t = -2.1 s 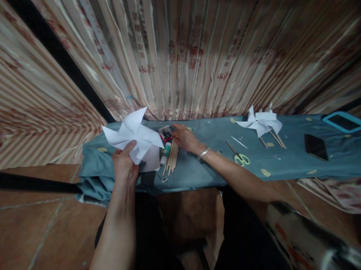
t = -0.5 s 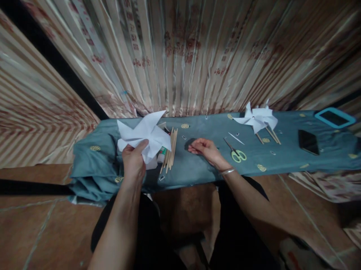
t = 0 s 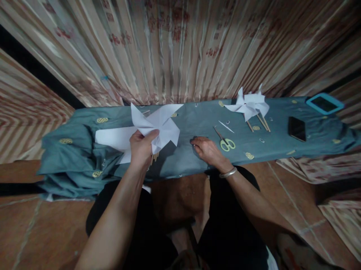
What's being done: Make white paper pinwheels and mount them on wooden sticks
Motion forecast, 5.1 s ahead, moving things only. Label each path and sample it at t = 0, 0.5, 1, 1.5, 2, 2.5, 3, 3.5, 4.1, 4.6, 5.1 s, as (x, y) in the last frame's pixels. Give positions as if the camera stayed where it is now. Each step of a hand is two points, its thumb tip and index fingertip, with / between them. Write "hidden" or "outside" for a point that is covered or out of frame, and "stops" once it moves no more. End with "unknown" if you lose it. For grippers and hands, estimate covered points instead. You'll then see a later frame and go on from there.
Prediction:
white paper pinwheel: (157, 128) (167, 128) (168, 129) (170, 129) (171, 130) (173, 132) (174, 132) (176, 132) (179, 135) (185, 136) (191, 138)
small thumbtack: hidden (193, 143) (196, 143) (196, 141) (200, 141) (202, 141) (203, 139) (201, 140) (203, 143) (204, 142) (194, 143)
left hand: (160, 131)/(155, 129) (170, 131)/(165, 130) (171, 133)/(165, 130) (172, 132)/(167, 130) (174, 133)/(167, 130) (176, 134)/(170, 131) (175, 135)/(170, 132) (177, 136)/(172, 132) (182, 138)/(177, 135) (186, 139)/(182, 136) (194, 142)/(190, 139)
right hand: (195, 146)/(189, 144) (195, 144)/(193, 141) (202, 143)/(199, 144) (198, 142)/(196, 144) (203, 142)/(201, 142) (204, 142)/(200, 141) (205, 141)/(201, 140) (205, 143)/(199, 142) (204, 146)/(203, 147) (205, 143)/(205, 144) (194, 145)/(194, 145)

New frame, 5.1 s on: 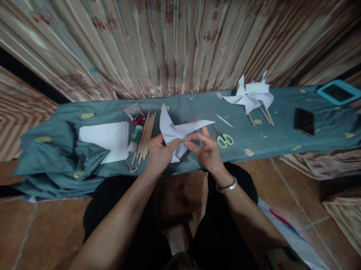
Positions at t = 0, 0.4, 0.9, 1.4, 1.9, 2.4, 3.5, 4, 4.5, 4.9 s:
white paper pinwheel: (180, 135) (180, 136) (181, 139) (181, 139) (181, 141) (181, 145) (181, 145) (181, 146) stops
left hand: (183, 140)/(179, 136) (183, 141)/(180, 137) (182, 143)/(180, 141) (184, 145)/(180, 141) (186, 146)/(181, 142) (186, 150)/(183, 145) (186, 147)/(180, 145) stops
right hand: (184, 142)/(184, 143) (183, 142)/(184, 142) (183, 143)/(184, 144) (185, 145)/(186, 144) (184, 147)/(188, 130) (186, 150)/(186, 143) (184, 149)/(184, 146) stops

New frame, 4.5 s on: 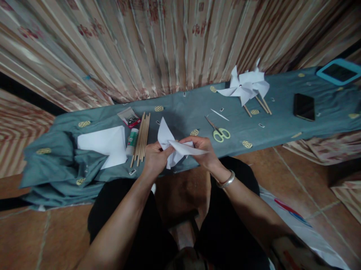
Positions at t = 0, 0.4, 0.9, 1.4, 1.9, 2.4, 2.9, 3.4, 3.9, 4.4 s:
white paper pinwheel: (177, 146) (177, 147) (177, 145) (177, 145) (176, 145) (176, 144) (176, 145) (178, 153) (182, 165) (182, 164)
left hand: (179, 145)/(176, 143) (180, 144)/(175, 144) (180, 144)/(176, 143) (179, 145)/(176, 142) (178, 146)/(176, 144) (179, 147)/(176, 145) (178, 149)/(174, 146) (178, 152)/(176, 151) (177, 159)/(182, 161) (177, 158)/(180, 159)
right hand: (179, 149)/(179, 145) (179, 149)/(179, 145) (179, 148)/(179, 144) (178, 148)/(179, 144) (179, 147)/(180, 145) (179, 147)/(182, 144) (180, 149)/(181, 148) (184, 156)/(180, 153) (183, 163)/(178, 160) (184, 162)/(179, 158)

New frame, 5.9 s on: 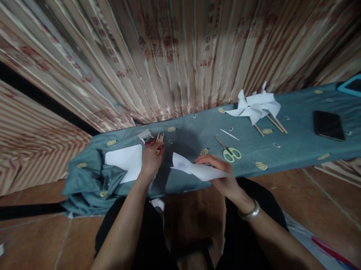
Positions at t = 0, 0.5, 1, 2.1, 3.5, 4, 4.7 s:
white paper pinwheel: (192, 168) (195, 170) (195, 169) (207, 162) (195, 165) (179, 165) (200, 159)
wooden stick: hidden (161, 147) (163, 148) (208, 149) (179, 149) (168, 142) (192, 149)
left hand: (163, 149)/(165, 145) (163, 148)/(164, 147) (163, 148)/(163, 150) (190, 163)/(191, 164) (178, 153)/(178, 151) (169, 146)/(166, 141) (184, 158)/(183, 158)
right hand: (201, 169)/(197, 167) (203, 171)/(200, 168) (203, 171)/(200, 168) (214, 165)/(211, 159) (204, 169)/(200, 165) (193, 160)/(189, 164) (209, 158)/(204, 154)

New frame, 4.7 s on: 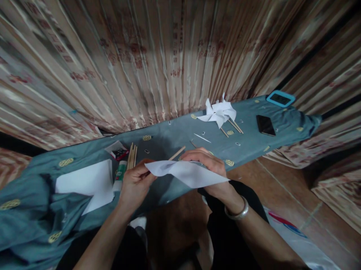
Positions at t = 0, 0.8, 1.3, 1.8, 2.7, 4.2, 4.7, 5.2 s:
white paper pinwheel: (179, 170) (183, 168) (183, 169) (183, 169) (183, 161) (176, 160) (164, 179) (165, 183)
wooden stick: (171, 159) (179, 157) (179, 158) (180, 159) hidden (166, 176) (163, 218) (166, 219)
left hand: (163, 170)/(162, 170) (165, 171)/(162, 176) (165, 171)/(163, 175) (163, 170)/(162, 174) (158, 173)/(162, 170) (162, 182)/(167, 175) (168, 217)/(168, 209) (168, 217)/(172, 209)
right hand: (187, 167)/(183, 164) (192, 164)/(187, 162) (191, 164)/(187, 162) (190, 166)/(186, 162) (184, 161)/(182, 157) (180, 162)/(178, 158) (167, 179)/(167, 175) (166, 182)/(166, 178)

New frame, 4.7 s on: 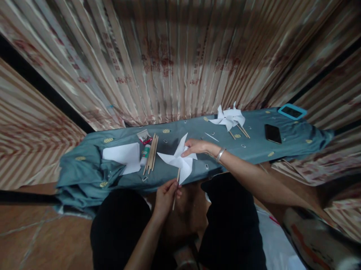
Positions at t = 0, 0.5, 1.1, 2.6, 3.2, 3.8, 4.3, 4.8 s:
white paper pinwheel: (180, 158) (179, 164) (179, 164) (179, 163) (177, 158) (177, 146) (181, 141) (181, 141)
wooden stick: (177, 184) (179, 187) (182, 186) (184, 185) (184, 181) (185, 172) (186, 167) (184, 165)
small thumbtack: hidden hidden hidden hidden (177, 158) (177, 146) (181, 141) (181, 141)
left hand: (182, 182)/(180, 180) (181, 184)/(182, 183) (184, 182)/(185, 182) (186, 181)/(187, 182) (187, 180)/(186, 180) (187, 170)/(186, 170) (189, 164)/(188, 165) (188, 166)/(186, 166)
right hand: (182, 159)/(181, 158) (179, 164)/(180, 162) (181, 163)/(181, 160) (177, 162)/(183, 160) (189, 149)/(189, 148) (192, 153)/(189, 155) (183, 159)/(184, 155) (180, 159)/(183, 156)

